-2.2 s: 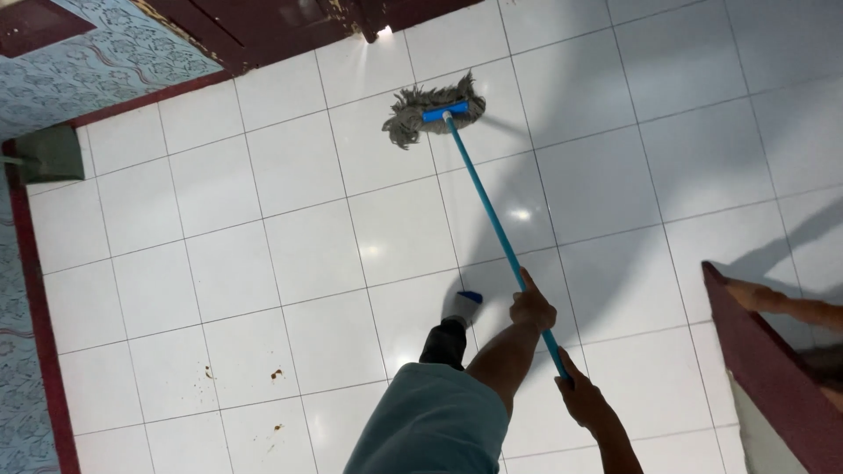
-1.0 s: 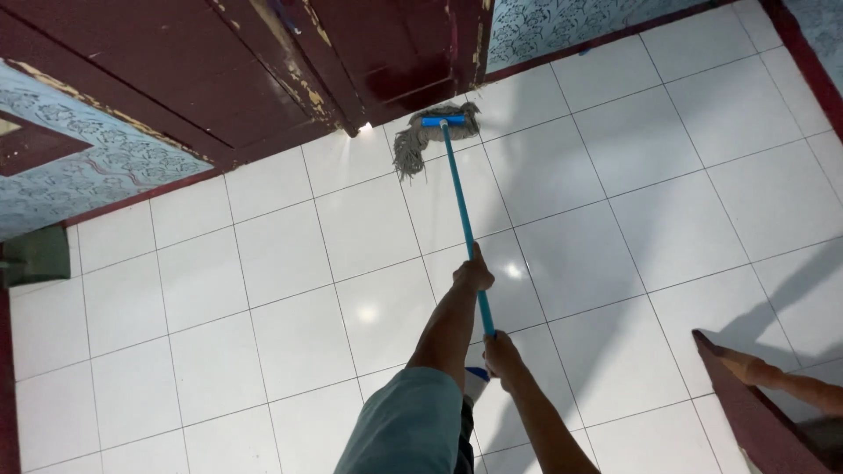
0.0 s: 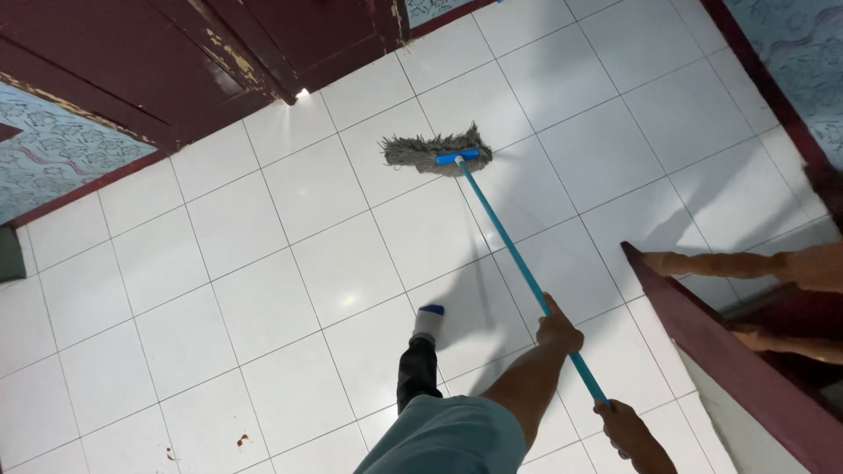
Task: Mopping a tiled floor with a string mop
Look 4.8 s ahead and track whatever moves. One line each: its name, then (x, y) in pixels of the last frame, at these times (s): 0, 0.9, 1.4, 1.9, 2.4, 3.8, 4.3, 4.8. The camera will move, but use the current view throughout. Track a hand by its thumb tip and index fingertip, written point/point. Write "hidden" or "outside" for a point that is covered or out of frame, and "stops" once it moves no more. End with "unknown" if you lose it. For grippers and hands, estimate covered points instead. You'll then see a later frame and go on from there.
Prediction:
string mop with blue handle: (508, 245) (480, 88) (473, 41) (555, 146) (624, 201) (616, 42) (691, 156) (683, 58)
left hand: (574, 342)/(541, 293) (526, 157)/(503, 130) (513, 113)/(493, 88) (608, 227)/(577, 191) (699, 294)/(656, 243) (659, 114)/(631, 85) (774, 234)/(723, 193) (727, 140)/(693, 105)
right hand: (600, 401)/(593, 416) (533, 192)/(536, 206) (522, 136)/(526, 151) (628, 272)/(626, 292) (713, 352)/(720, 376) (680, 145)/(675, 171) (766, 304)/(760, 331) (747, 168)/(736, 191)

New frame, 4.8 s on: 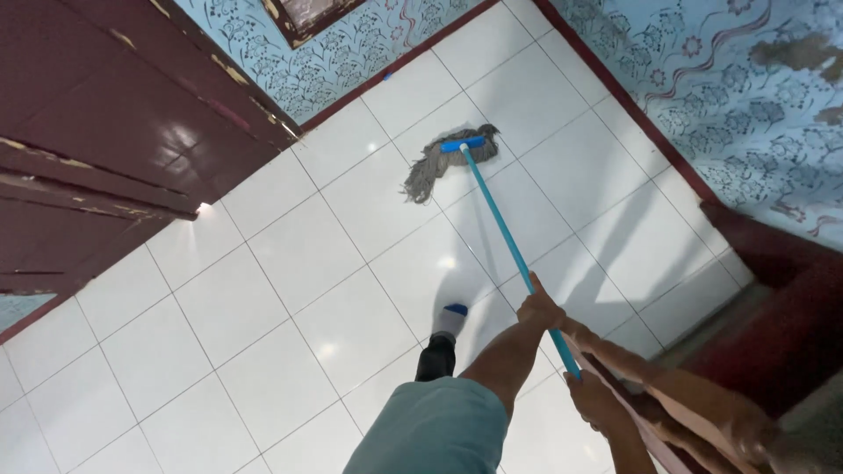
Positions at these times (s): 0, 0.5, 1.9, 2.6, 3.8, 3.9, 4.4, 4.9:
string mop with blue handle: (506, 233) (470, 94) (515, 365) (477, 273) (441, 370) (464, 344) (500, 318) (411, 403)
left hand: (561, 316)/(529, 272) (506, 157)/(487, 131) outside/(518, 415) (454, 354)/(464, 311) (388, 454)/(419, 402) (410, 419)/(439, 372) (451, 376)/(476, 342) outside/(381, 433)
right hand: (569, 371)/(568, 384) (513, 188)/(518, 203) outside (421, 401)/(423, 409) outside (363, 452)/(356, 457) (402, 409)/(397, 410) outside

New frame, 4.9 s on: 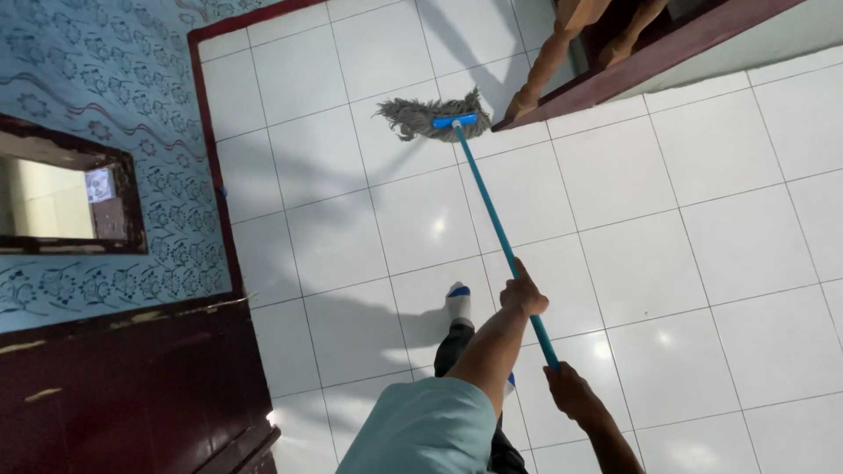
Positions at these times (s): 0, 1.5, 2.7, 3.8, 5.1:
string mop with blue handle: (494, 216) (481, 243) (347, 116) outside outside
left hand: (541, 304)/(512, 257) (514, 334)/(494, 284) (345, 173)/(340, 178) (301, 57)/(313, 59) outside
right hand: (548, 365)/(550, 377) (510, 400)/(507, 411) (282, 212)/(280, 219) (310, 14)/(329, 18) outside

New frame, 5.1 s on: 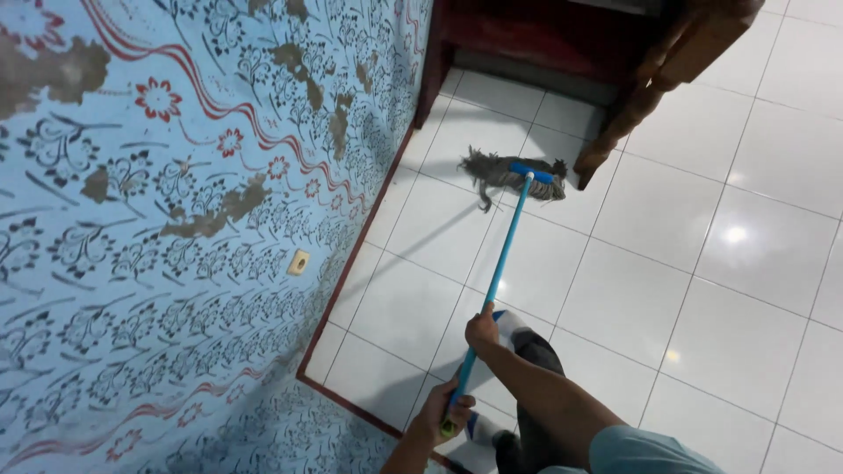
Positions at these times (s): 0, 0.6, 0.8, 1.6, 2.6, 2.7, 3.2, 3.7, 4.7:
string mop with blue handle: (503, 257) (514, 137) (501, 158) (454, 267) (440, 145) (438, 164) (434, 298) (404, 265) (415, 371)
left hand: (457, 378)/(467, 380) (488, 229)/(490, 222) (468, 260)/(471, 252) (424, 408)/(424, 441) (440, 230)/(451, 255) (441, 258)/(453, 283) (468, 441)/(480, 463) (426, 379)/(437, 405) outside
right hand: (479, 314)/(493, 301) (499, 173)/(508, 166) (481, 208)/(493, 197) (437, 337)/(452, 318) (439, 194)/(450, 177) (439, 214)/(448, 197) (447, 374)/(451, 338) (412, 317)/(420, 294) (448, 433)/(443, 396)

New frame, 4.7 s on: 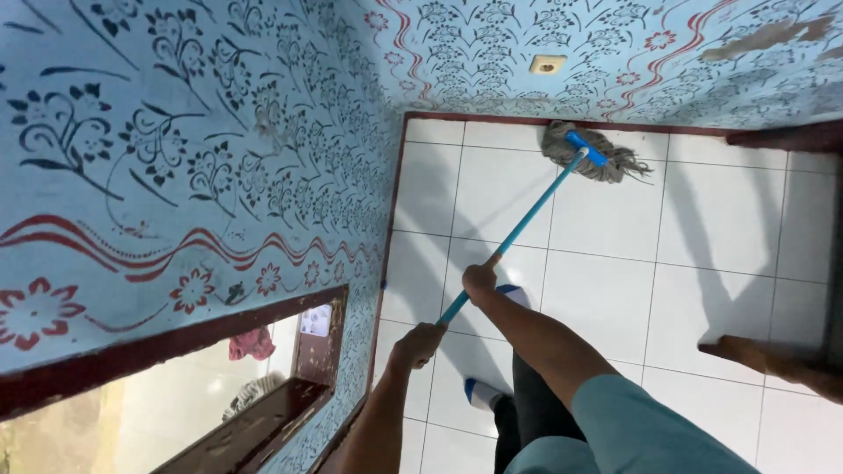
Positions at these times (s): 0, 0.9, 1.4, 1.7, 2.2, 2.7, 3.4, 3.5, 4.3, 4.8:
string mop with blue handle: (523, 224) (653, 153) (725, 169) (619, 182) (530, 167) (700, 206) (795, 243) (761, 249) (516, 279) (597, 270)
left hand: (442, 324)/(437, 344) (546, 224)/(523, 239) (622, 212)/(588, 222) (493, 219)/(471, 205) (361, 185)/(361, 161) (594, 230)/(562, 238) (698, 271)/(693, 271) (655, 279)/(651, 296) (410, 306)/(382, 323) (510, 316)/(495, 333)
right hand: (469, 272)/(497, 257) (578, 190)/(598, 192) (640, 197)/(657, 194) (523, 207)/(538, 200) (449, 162)/(480, 174) (633, 212)/(656, 220) (728, 251)/(750, 256) (694, 257)/(715, 262) (470, 283)/(495, 288) (557, 286)/(578, 280)

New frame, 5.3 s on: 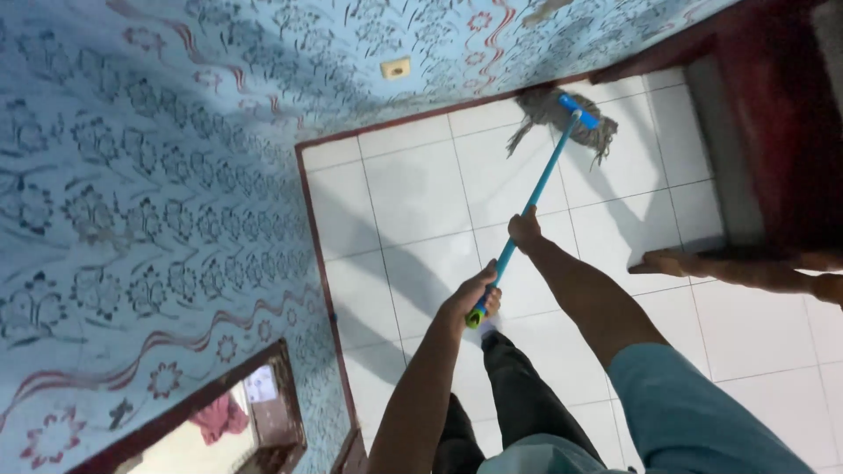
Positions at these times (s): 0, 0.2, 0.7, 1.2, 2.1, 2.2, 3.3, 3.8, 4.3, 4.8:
string mop with blue handle: (539, 188) (523, 213) (445, 373) (418, 383) (377, 391) (372, 427) (322, 294) (367, 352) outside (482, 439)
left hand: (497, 270)/(499, 264) (482, 307)/(480, 293) outside outside outside outside (351, 395)/(355, 379) (415, 467)/(415, 450) outside outside
right hand: (513, 230)/(526, 217) (496, 258)/(509, 243) (434, 415)/(451, 388) (419, 433)/(430, 404) (390, 416)/(398, 387) (386, 464)/(393, 432) (341, 312)/(345, 290) (396, 390)/(393, 363) outside (490, 470)/(494, 437)

